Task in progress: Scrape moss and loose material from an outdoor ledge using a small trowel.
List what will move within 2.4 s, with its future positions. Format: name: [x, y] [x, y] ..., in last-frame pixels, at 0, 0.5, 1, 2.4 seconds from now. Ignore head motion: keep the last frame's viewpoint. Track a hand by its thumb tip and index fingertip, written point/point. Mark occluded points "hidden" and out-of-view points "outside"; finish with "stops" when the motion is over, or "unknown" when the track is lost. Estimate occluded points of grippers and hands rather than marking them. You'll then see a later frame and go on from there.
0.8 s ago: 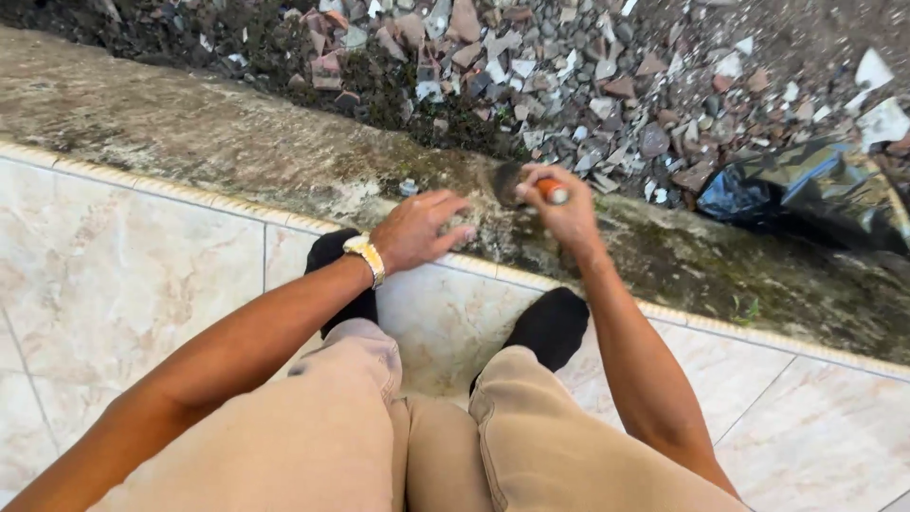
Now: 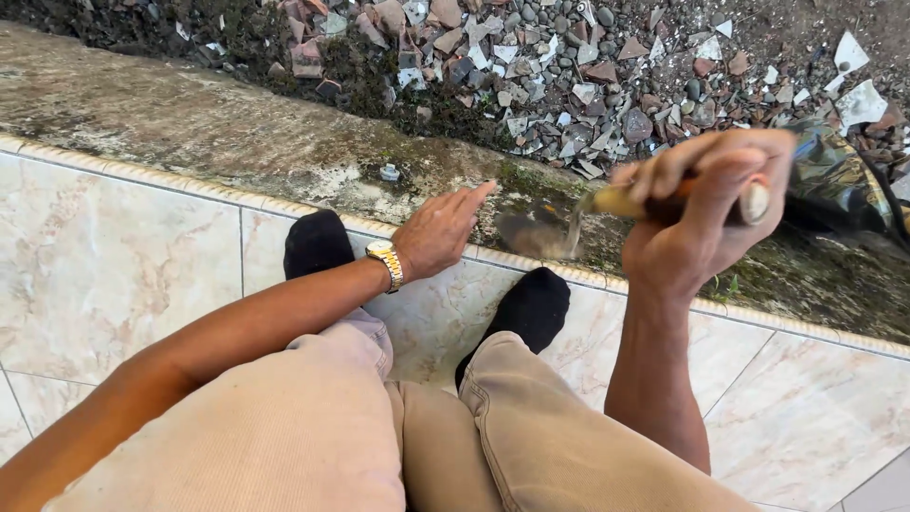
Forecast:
small trowel with orange wooden handle: [626, 203] [580, 218] [555, 204] [539, 192]
right hand: [752, 166]/[711, 167] [629, 162]/[614, 189] [597, 146]/[589, 163] [587, 128]/[582, 146]

